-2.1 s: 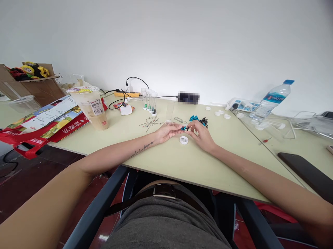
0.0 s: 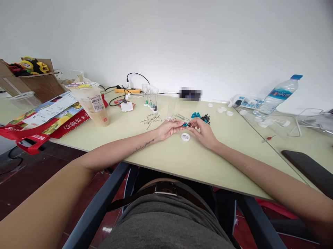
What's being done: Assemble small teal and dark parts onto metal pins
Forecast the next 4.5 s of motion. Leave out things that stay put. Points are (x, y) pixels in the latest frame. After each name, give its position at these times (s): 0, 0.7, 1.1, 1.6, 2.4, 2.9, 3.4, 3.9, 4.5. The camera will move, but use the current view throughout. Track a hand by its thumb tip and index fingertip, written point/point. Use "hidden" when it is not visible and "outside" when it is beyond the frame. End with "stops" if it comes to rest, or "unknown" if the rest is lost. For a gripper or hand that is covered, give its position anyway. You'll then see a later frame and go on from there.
right hand: (189, 128)/(189, 125) (190, 127)/(190, 127) (191, 126)/(190, 125) (191, 126)/(190, 132) (192, 125)/(191, 133) (190, 126)/(189, 129) (189, 127)/(189, 128) stops

